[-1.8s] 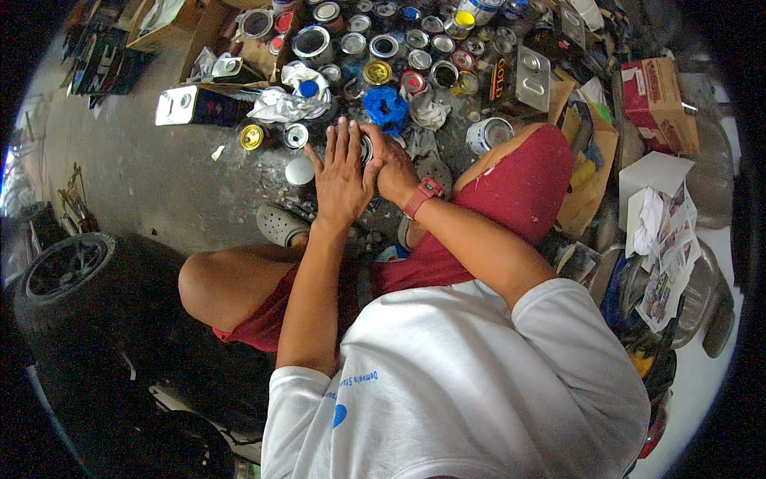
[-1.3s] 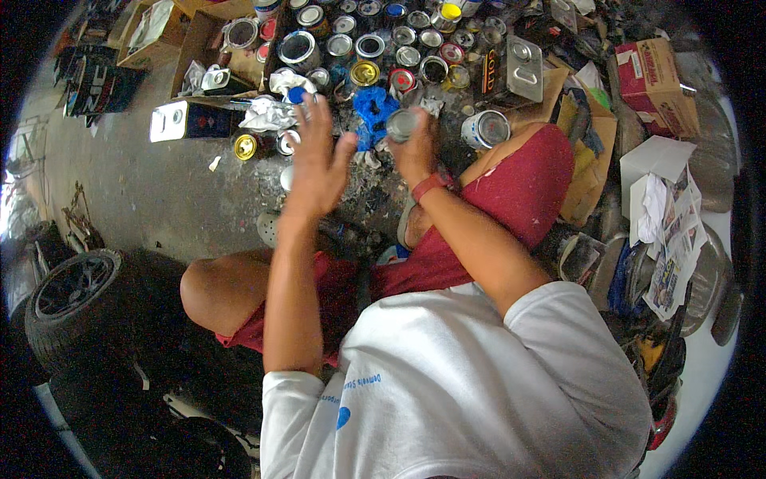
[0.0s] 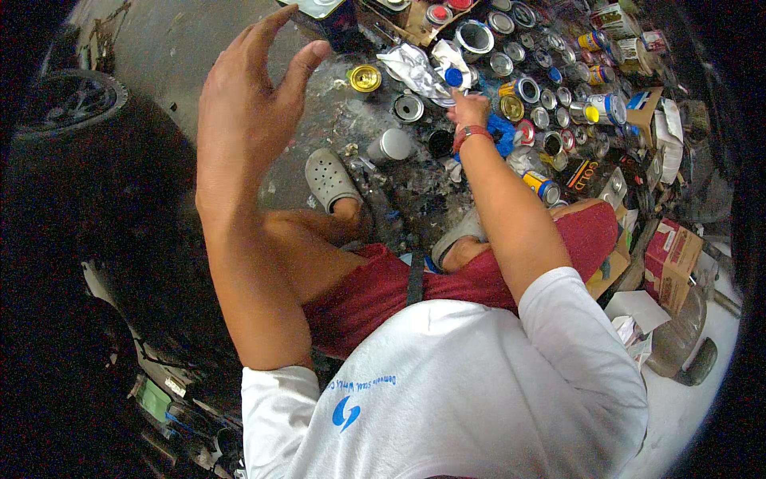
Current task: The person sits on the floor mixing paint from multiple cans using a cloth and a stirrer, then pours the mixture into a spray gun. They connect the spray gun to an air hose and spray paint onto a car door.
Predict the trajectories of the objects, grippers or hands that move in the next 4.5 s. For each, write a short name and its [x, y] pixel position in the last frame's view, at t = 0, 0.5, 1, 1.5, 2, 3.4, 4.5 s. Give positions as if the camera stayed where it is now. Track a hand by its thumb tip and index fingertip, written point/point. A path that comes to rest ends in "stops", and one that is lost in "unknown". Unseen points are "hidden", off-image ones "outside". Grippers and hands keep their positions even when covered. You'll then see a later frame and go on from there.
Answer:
flat metal stirrer: [445, 95] [449, 93] [522, 102] [480, 126] [449, 144] stops
left hand: [319, 48]/[295, 12] [323, 56]/[297, 17] [358, 53]/[321, 23] [398, 93]/[382, 48] [397, 104]/[383, 63] [405, 111]/[387, 66] [395, 98]/[383, 59]
right hand: [450, 90]/[462, 94] [450, 95]/[456, 91] [543, 93]/[545, 96] [463, 143]/[469, 136] [450, 146]/[453, 142] stops

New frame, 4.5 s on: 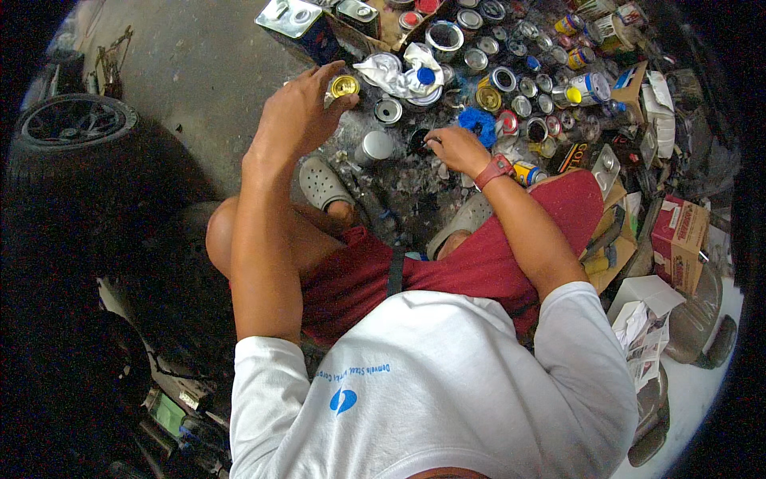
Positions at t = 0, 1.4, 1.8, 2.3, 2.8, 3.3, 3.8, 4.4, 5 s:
left hand: [353, 96]/[341, 63] [370, 110]/[354, 74] [371, 105]/[353, 73] [370, 103]/[356, 66] [384, 99]/[366, 63] [405, 88]/[386, 53] [410, 84]/[396, 46] [396, 84]/[381, 54] [359, 81]/[342, 48]

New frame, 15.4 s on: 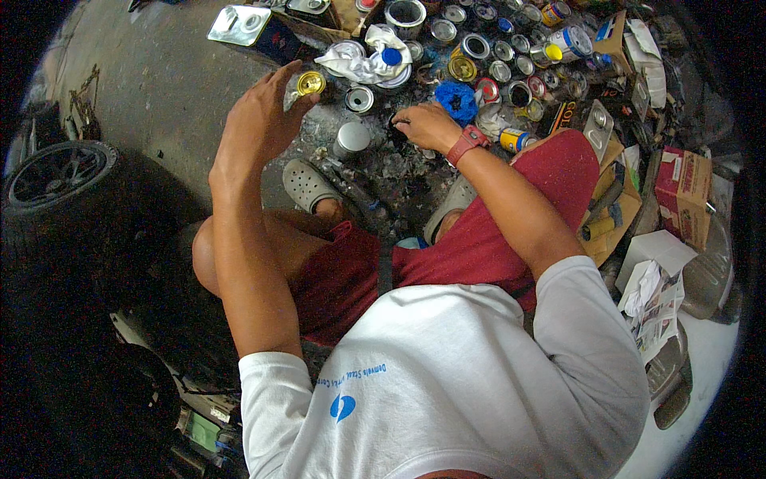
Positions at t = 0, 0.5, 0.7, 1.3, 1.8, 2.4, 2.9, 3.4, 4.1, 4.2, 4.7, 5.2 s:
flat metal stirrer: [399, 122] [406, 117] [407, 112] [409, 111] [405, 116] [409, 112] [400, 118] [406, 117] [405, 116] [411, 109] [413, 107] [433, 103]
right hand: [400, 125]/[399, 122] [404, 124]/[402, 120] [405, 117]/[402, 114] [405, 116]/[404, 112] [403, 120]/[402, 118] [405, 121]/[405, 116] [402, 123]/[400, 119] [403, 123]/[403, 119] [402, 120]/[402, 118] [404, 118]/[405, 114] [409, 107]/[410, 105] [429, 95]/[431, 106]

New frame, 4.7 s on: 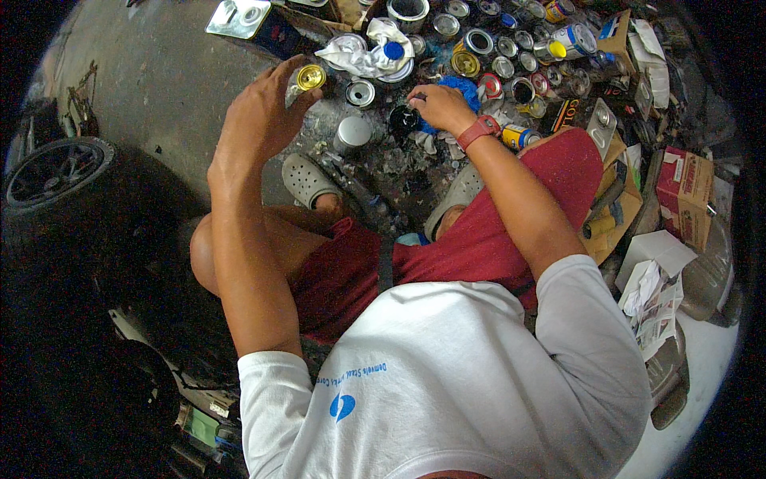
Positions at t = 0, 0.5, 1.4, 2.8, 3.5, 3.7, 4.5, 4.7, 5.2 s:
flat metal stirrer: [415, 102] [435, 98] [442, 99] [442, 99] [442, 99] [442, 99] hidden hidden hidden
round silver cup lid: [353, 131] [353, 131] [343, 132] [365, 52] stops
blue mesh straining cloth: [462, 92] [462, 92] [462, 92] [462, 92] [456, 102] [463, 101] [450, 128] [429, 125] [373, 128]
left hand: [314, 90]/[299, 58] [316, 88]/[298, 54] [290, 94]/[271, 62] [298, 95]/[285, 59] [334, 81]/[323, 47] [340, 84]/[328, 51] [421, 117]/[408, 81] [402, 113]/[390, 96] [338, 121]/[329, 110]
right hand: [410, 102]/[412, 100] [431, 90]/[433, 101] [348, 149]/[345, 119] [364, 112]/[376, 89] [464, 104]/[469, 103] [479, 97]/[480, 100] [498, 128]/[489, 133] [471, 119]/[463, 120] [396, 133]/[401, 118]

